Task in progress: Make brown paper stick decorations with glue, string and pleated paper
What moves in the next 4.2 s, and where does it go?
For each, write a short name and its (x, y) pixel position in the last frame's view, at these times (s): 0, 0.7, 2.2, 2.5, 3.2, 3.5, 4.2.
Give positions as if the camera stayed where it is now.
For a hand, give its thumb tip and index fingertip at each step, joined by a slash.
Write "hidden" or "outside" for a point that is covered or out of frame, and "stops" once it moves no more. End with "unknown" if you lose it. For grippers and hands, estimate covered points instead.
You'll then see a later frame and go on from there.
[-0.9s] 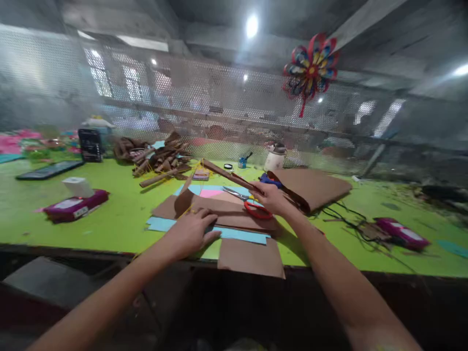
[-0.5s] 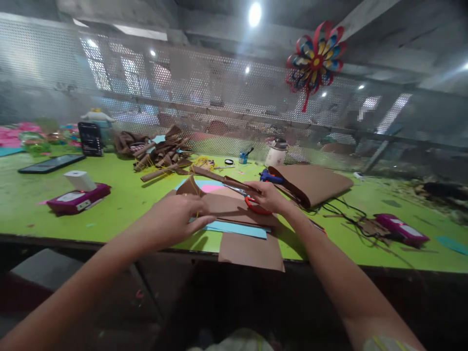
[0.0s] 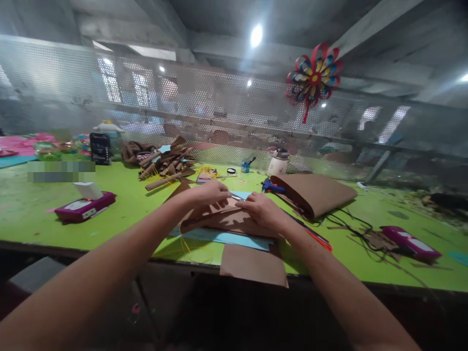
pleated brown paper stick with yellow string: (212, 212) (225, 218) (232, 215) (233, 212) (232, 210) (233, 206) (233, 206)
left hand: (236, 194)/(232, 202) (230, 210)/(241, 208) (245, 212)/(245, 224) (243, 210)/(244, 222) (243, 207)/(245, 212) (242, 204)/(243, 210) (241, 203)/(244, 209)
right hand: (247, 210)/(235, 206) (253, 205)/(244, 204) (257, 209)/(251, 194) (258, 199)/(255, 194) (258, 194)/(256, 184) (261, 185)/(261, 183) (257, 185)/(259, 186)

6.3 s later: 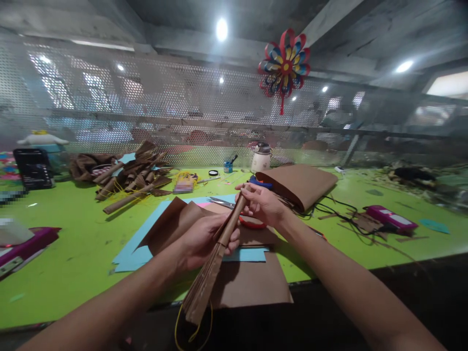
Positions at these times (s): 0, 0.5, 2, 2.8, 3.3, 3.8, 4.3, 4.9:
pleated brown paper stick with yellow string: (220, 250) (221, 248) (213, 246) (211, 216) (208, 212) (204, 208) (205, 209) (209, 213)
left hand: (235, 213)/(242, 225) (237, 215)/(243, 224) (231, 215)/(235, 228) (226, 224)/(227, 220) unknown
right hand: (243, 192)/(238, 189) (243, 192)/(237, 189) (245, 194)/(242, 193) (256, 188)/(258, 190) (252, 190)/(254, 192) (253, 189)/(254, 192) (250, 193)/(250, 190) (249, 197)/(249, 190)

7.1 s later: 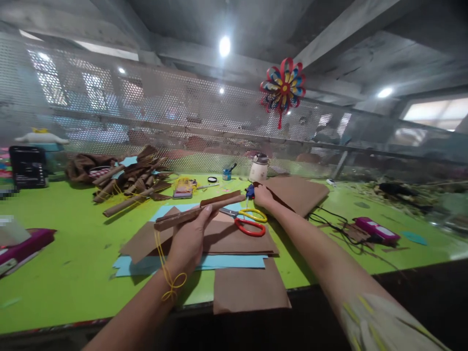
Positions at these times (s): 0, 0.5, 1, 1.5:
blue hot glue gun: (251, 192) (270, 188) (258, 203) (260, 201)
left hand: (211, 206)/(208, 205) (206, 205)/(202, 203) (214, 209)/(217, 204) (216, 211)/(218, 204)
right hand: (253, 197)/(254, 193) (269, 190)/(262, 193) (259, 209)/(253, 222) (260, 206)/(259, 223)

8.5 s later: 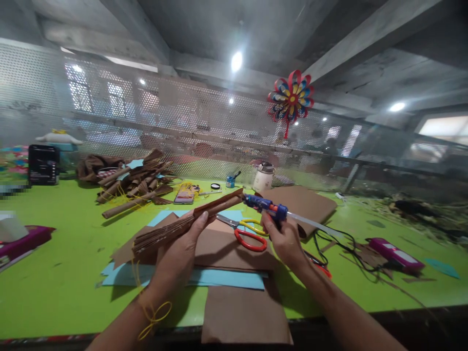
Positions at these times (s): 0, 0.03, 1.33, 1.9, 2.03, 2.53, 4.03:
blue hot glue gun: (268, 208) (270, 207) (253, 223) (259, 217) (256, 219) (257, 219) (261, 216)
right hand: (264, 217)/(262, 227) (265, 216)/(263, 225) (251, 233)/(247, 238) (255, 228)/(258, 245) (253, 230)/(257, 247) (254, 229)/(254, 243) (256, 228)/(254, 232)

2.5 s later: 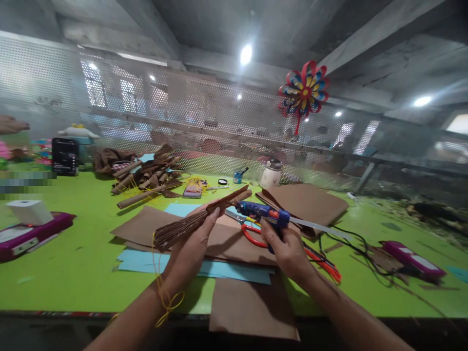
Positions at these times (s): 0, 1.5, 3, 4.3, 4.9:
pleated brown paper stick with yellow string: (205, 214) (202, 212) (203, 212) hidden (194, 206)
blue hot glue gun: (266, 214) (271, 211) (273, 211) (283, 206) (280, 202)
right hand: (263, 224)/(262, 238) (265, 223)/(263, 227) (264, 224)/(260, 223) (276, 217)/(270, 211) (274, 215)/(270, 211)

